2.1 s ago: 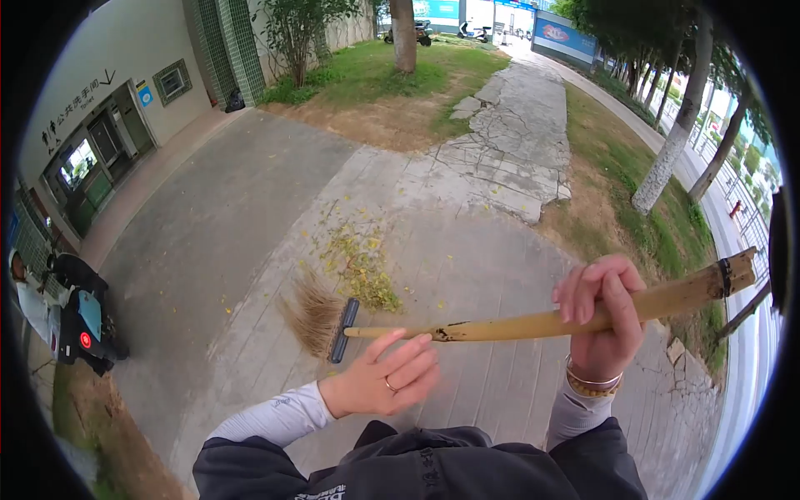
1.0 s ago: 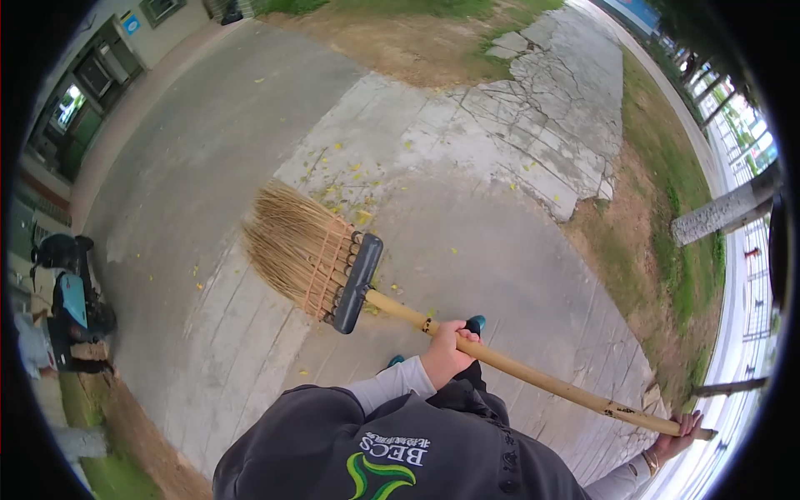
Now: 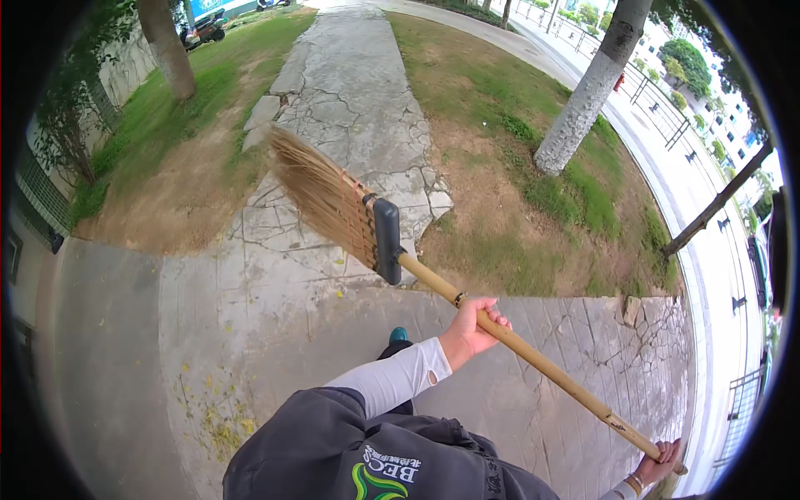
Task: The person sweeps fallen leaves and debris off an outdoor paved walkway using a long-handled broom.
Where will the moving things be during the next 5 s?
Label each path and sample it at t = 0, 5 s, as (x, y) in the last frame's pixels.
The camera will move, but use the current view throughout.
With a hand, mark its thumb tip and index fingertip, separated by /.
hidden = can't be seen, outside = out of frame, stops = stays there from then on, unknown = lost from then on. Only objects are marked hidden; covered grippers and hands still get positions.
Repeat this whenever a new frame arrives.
straw broom with bamboo handle: (450, 292) (618, 425)
left hand: (493, 298)/(484, 307) (648, 426)/(643, 435)

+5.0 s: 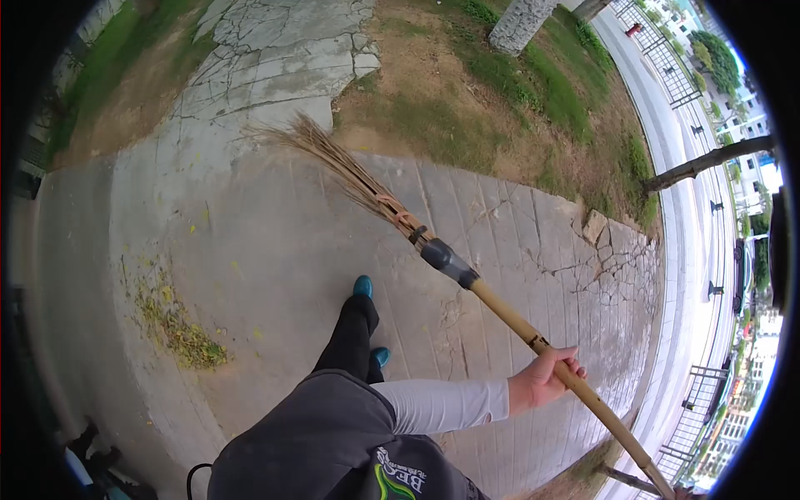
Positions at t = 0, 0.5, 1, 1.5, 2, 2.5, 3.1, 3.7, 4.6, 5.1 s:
straw broom with bamboo handle: (525, 332) (503, 222) (488, 206) (474, 191) (453, 137) (439, 138) (368, 31) (352, 30) (410, 54) (381, 8)
left hand: (562, 345)/(551, 357) (554, 213)/(548, 228) unknown

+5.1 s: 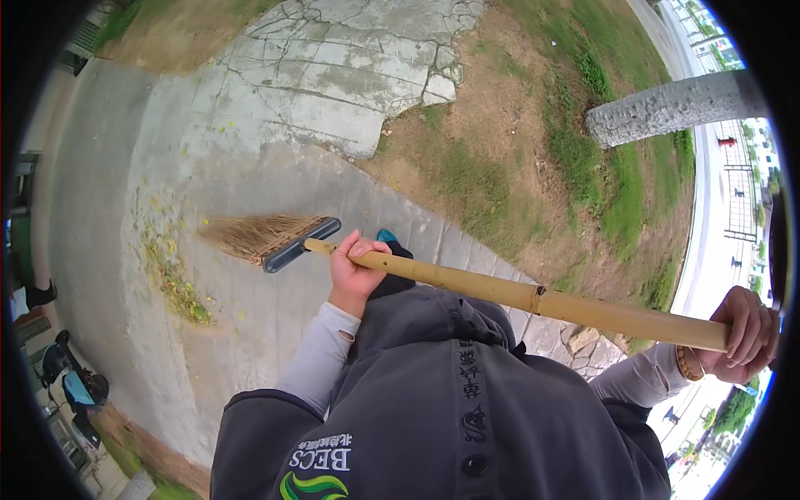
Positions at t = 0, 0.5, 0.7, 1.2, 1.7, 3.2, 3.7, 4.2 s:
straw broom with bamboo handle: (400, 266) (346, 200) (329, 185) (348, 171) (412, 250) hidden (236, 153) outside
left hand: (356, 233)/(349, 253) (334, 198)/(328, 217) (327, 188)/(322, 207) (336, 182)/(333, 200) (458, 245)/(455, 258) unknown

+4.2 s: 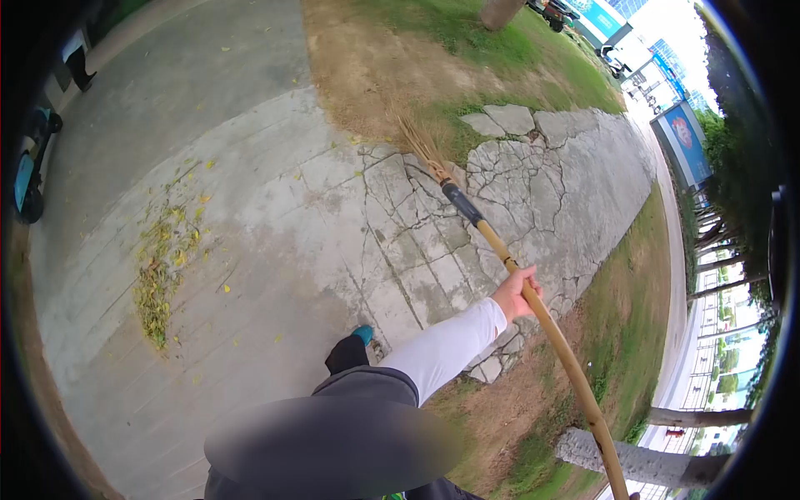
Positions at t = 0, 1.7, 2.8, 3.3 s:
straw broom with bamboo handle: (504, 255) (491, 111) (485, 125) (457, 41)
left hand: (536, 266)/(528, 277) (508, 114)/(506, 118) (521, 117)/(518, 117) (444, 59)/(440, 60)
right hand: outside (709, 110)/(710, 116) (704, 244)/(701, 238) (589, 54)/(584, 49)

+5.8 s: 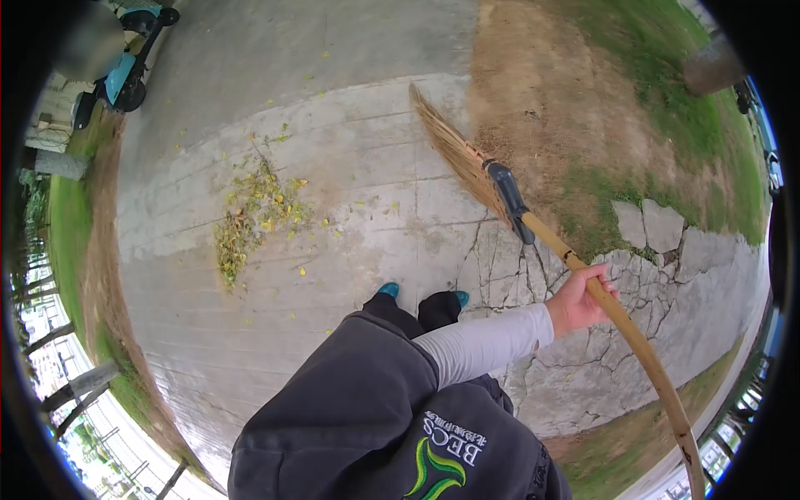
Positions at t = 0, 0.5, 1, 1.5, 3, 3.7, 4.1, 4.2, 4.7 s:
straw broom with bamboo handle: (566, 255) (332, 313) (463, 431) (423, 435) (634, 313) (714, 249) (691, 143) (659, 113) (656, 124)
left hand: (586, 266)/(581, 280) (381, 311)/(373, 319) (479, 489)/(475, 497) (450, 435)/(443, 439) (608, 264)/(605, 271) (723, 286)/(720, 287) (680, 189)/(674, 185) (653, 160)/(647, 155) (675, 132)/(670, 130)

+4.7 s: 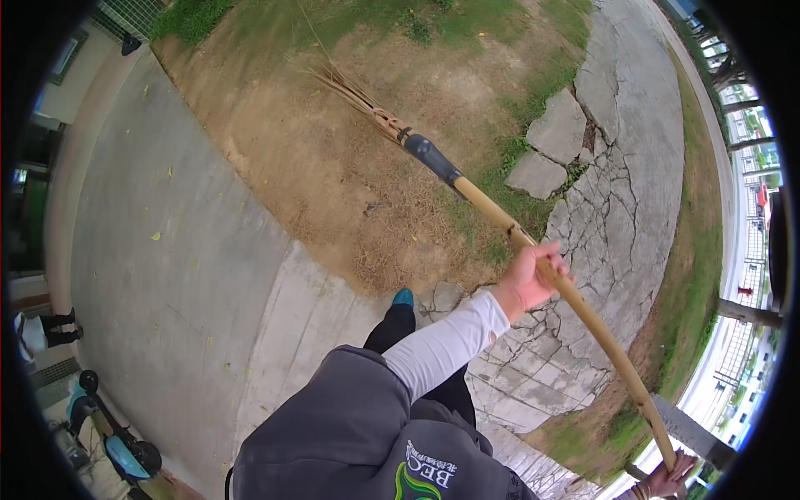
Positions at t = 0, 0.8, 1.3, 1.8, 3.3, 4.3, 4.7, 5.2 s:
straw broom with bamboo handle: (512, 229) (422, 356) (329, 354) hidden (227, 110) (182, 73) (140, 75) (126, 77)
left hand: (553, 245)/(544, 257) (463, 393)/(454, 405) (367, 356)/(361, 365) unknown
right hand: (693, 466)/(688, 470) outside (595, 499)/(592, 495) unknown

